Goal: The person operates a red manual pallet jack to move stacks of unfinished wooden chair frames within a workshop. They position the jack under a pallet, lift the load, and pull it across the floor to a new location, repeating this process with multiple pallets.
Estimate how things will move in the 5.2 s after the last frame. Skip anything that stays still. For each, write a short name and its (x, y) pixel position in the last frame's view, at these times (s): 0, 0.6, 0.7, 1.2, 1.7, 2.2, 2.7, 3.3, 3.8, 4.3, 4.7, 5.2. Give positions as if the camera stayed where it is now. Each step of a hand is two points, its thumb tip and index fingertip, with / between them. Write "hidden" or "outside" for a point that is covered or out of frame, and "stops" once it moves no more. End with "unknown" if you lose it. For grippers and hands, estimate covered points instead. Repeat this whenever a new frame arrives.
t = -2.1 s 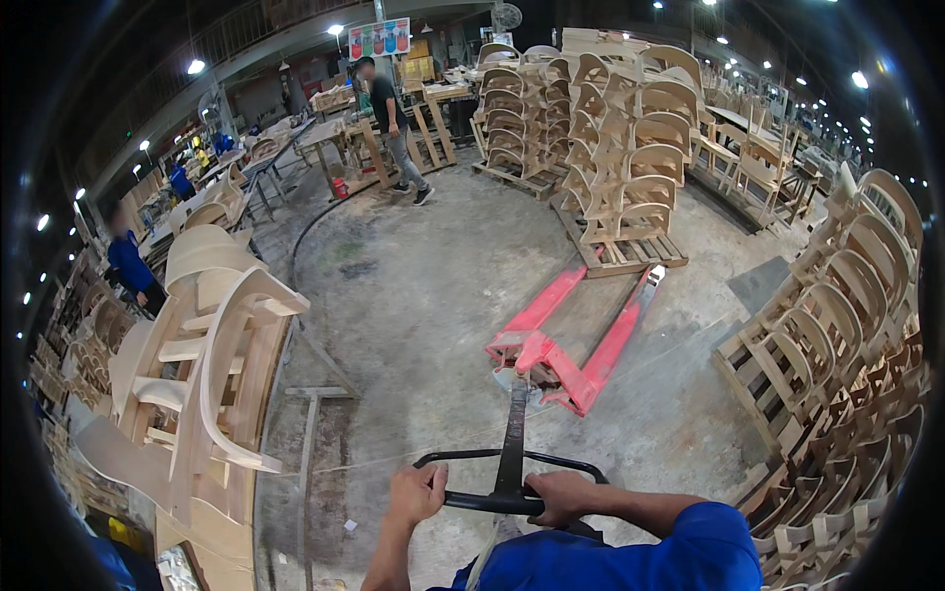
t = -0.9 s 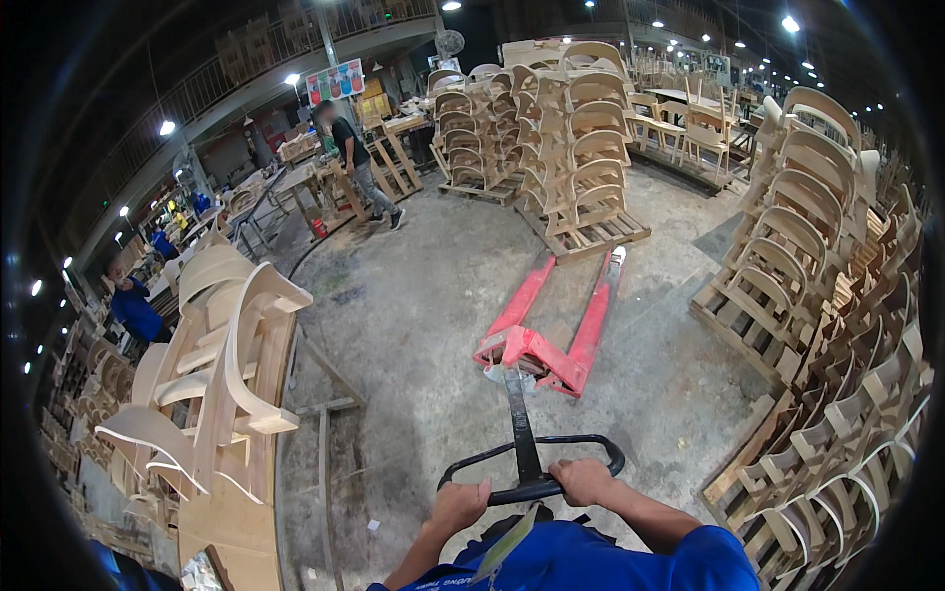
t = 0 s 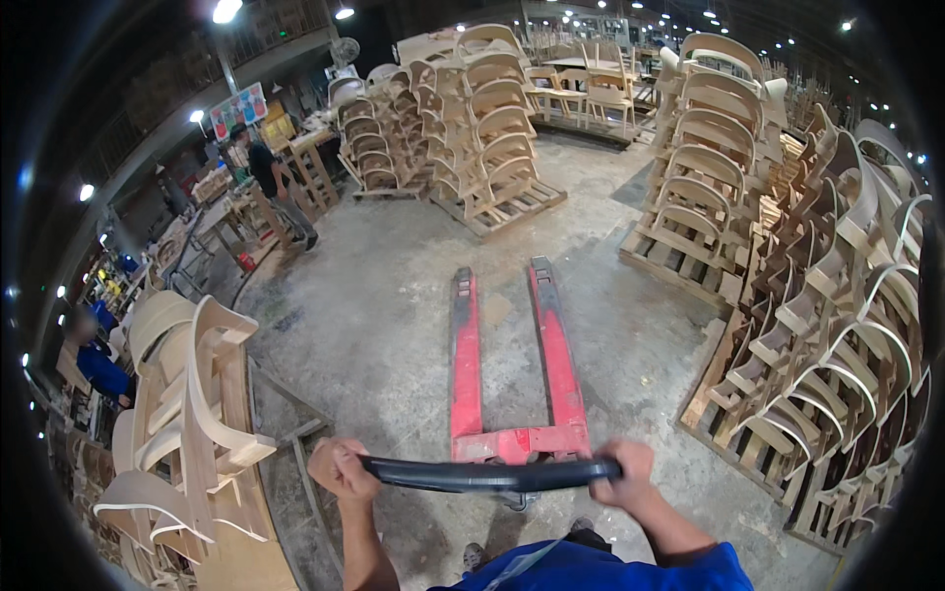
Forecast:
red manual pallet jack: (518, 439) (470, 513) (477, 515) (484, 484) (600, 428) (659, 387) (643, 325) (646, 262) (649, 216) (666, 186) (645, 194) (605, 192)
left hand: (353, 437)/(366, 445) (344, 388)/(372, 392) (365, 361)/(396, 372) (498, 317)/(517, 340) (661, 276)/(667, 301) (757, 288)/(746, 301) (734, 208)/(724, 223) (733, 175)/(721, 179) (731, 191)/(709, 175) (695, 196)/(687, 179) (652, 198)/(638, 186) (595, 220)/(580, 206)
right hand: (589, 454)/(601, 454) outside outside/(468, 590) (544, 585)/(568, 568) (718, 524)/(741, 493) (842, 359)/(857, 340) (809, 255)/(816, 245) (755, 158)/(749, 166) (667, 147)/(664, 137) (620, 136)/(619, 143) (590, 154)/(583, 145) (551, 163)/(545, 155)

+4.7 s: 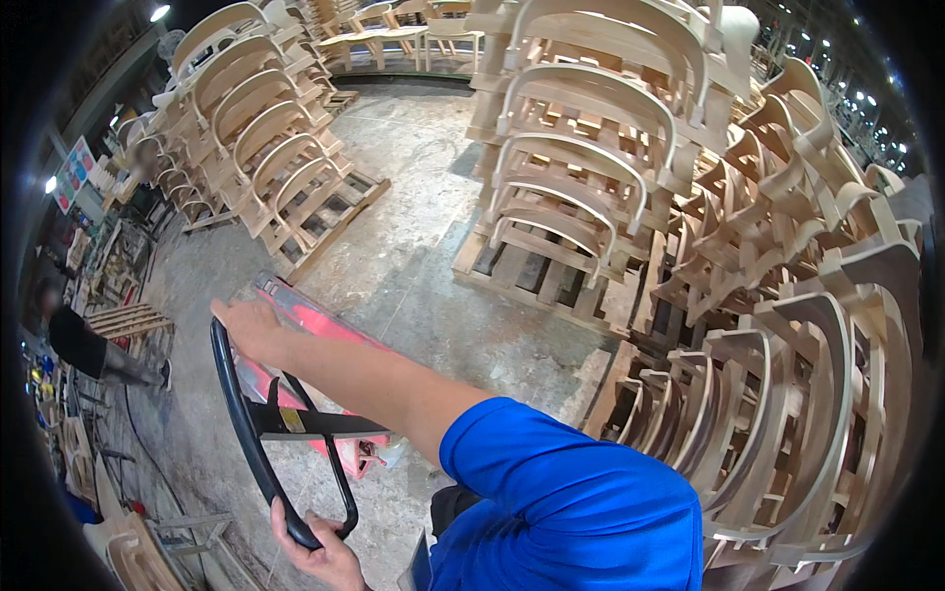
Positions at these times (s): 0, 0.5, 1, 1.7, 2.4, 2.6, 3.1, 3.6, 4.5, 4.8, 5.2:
red manual pallet jack: (337, 414) (275, 405) (236, 407) (183, 433) (149, 426) (137, 417) (121, 396) (107, 370) (96, 313) (97, 305) (112, 295)
left hand: (306, 510)/(273, 493) (243, 538)/(217, 531) (204, 545)/(190, 542) (139, 554)/(137, 550) (105, 483)/(103, 482) (97, 467)/(94, 465) (81, 431)/(78, 428) (68, 371)/(67, 368) (95, 267)/(96, 265) (100, 266)/(99, 262) (108, 249)/(108, 248)
right hand: (242, 320)/(228, 304) (199, 357)/(188, 342) (158, 397)/(147, 384) (135, 460)/(126, 450) (99, 399)/(96, 388) (93, 387)/(92, 377) (84, 370)/(84, 361) (82, 348)/(82, 341) (89, 333)/(88, 323) (98, 312)/(95, 307) (113, 276)/(112, 273)

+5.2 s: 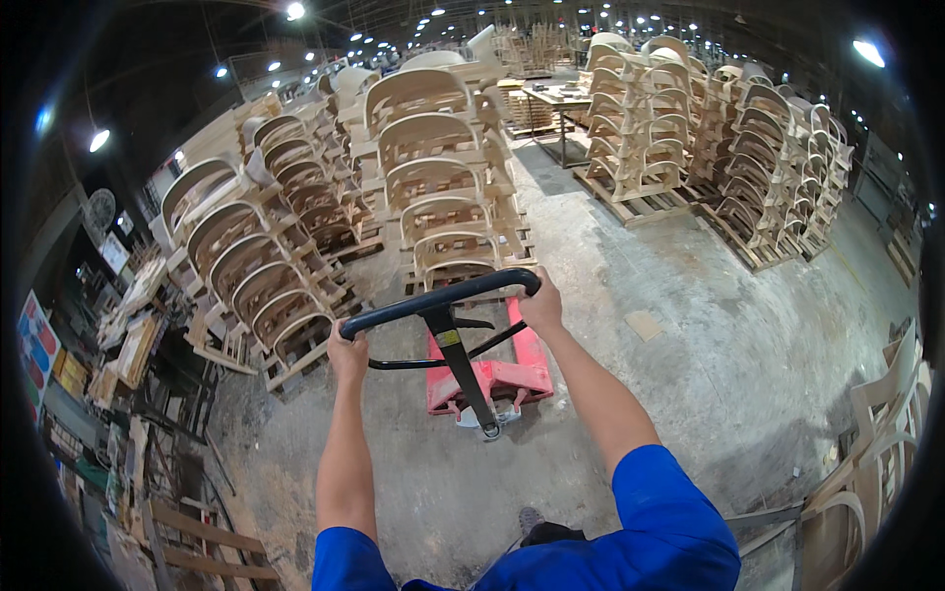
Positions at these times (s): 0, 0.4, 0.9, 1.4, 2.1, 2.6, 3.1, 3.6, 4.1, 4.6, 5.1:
red manual pallet jack: (487, 377) (475, 349) (460, 325) (452, 321) (475, 320) (512, 318) (540, 317) (518, 313) (490, 316) (477, 322) (503, 329)
pallet stacked with wooden chair frames: (443, 180) (443, 180) (431, 180) (426, 184) (446, 179) (487, 178) (511, 176) (489, 176) (462, 172) (450, 178) (470, 181)
left hand: (355, 327)/(353, 323) (385, 432)/(386, 429) (418, 468)/(425, 461) (426, 456)/(425, 446) (426, 467)/(425, 459) (463, 524)/(452, 516) (435, 465)/(428, 456) (445, 446)/(440, 436) (490, 512)/(478, 501) (477, 493)/(469, 489) (450, 447)/(442, 440)
right hand: (521, 289)/(529, 274) (543, 393)/(547, 391) (548, 443)/(545, 436) (497, 456)/(497, 438) (494, 468)/(496, 448) (510, 515)/(504, 504) (489, 454)/(497, 435) (506, 440)/(508, 418) (534, 501)/(533, 487) (534, 480)/(532, 466) (514, 432)/(511, 420)

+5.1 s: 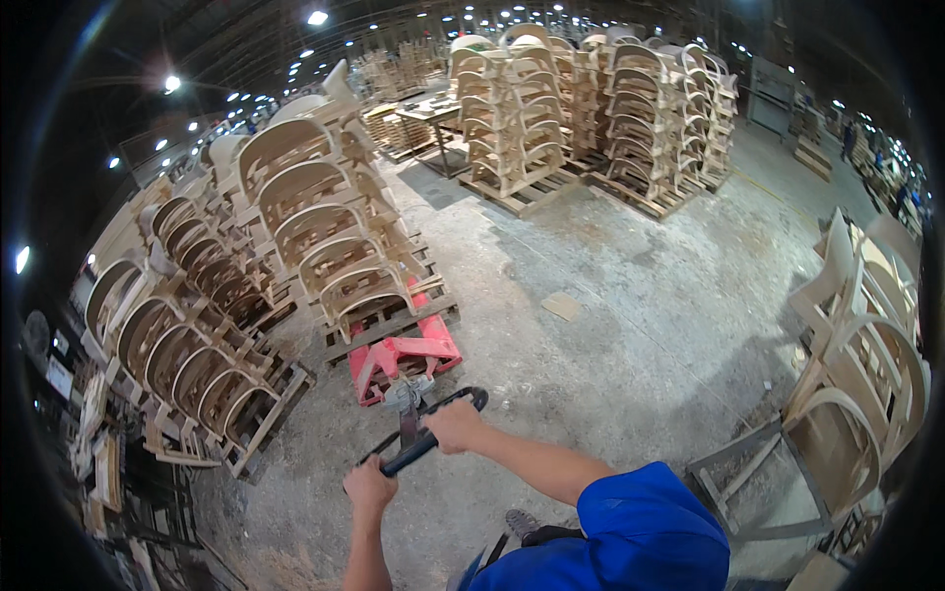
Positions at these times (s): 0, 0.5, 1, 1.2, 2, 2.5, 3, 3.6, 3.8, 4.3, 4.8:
red manual pallet jack: (402, 358) (420, 357) (408, 358) (401, 361) (404, 391) (397, 441) (361, 488) (414, 421) (430, 392) (408, 392) (309, 398)
pallet stacked with wooden chair frames: (331, 229) (353, 228) (338, 236) (330, 237) (324, 250) (305, 299) (265, 337) (307, 256) (329, 244) (318, 243) (263, 267)
left hand: (393, 481)/(384, 476) (405, 492)/(392, 487) (452, 538)/(433, 532) (395, 486)/(385, 482) (461, 537)/(447, 534) (452, 578)/(435, 577) (319, 517)/(306, 513) (342, 547)/(329, 553) (376, 546)/(357, 553) (278, 528)/(271, 534) (215, 453)/(208, 446)
right hand: (444, 450)/(438, 439) (458, 465)/(452, 453) (496, 506)/(492, 500) (453, 455)/(448, 445) (508, 505)/(501, 498) (505, 551)/(508, 533) (465, 452)/(459, 440) (395, 350)/(403, 343) (381, 341)/(385, 334) (336, 363)/(329, 348) (303, 344)/(295, 332)

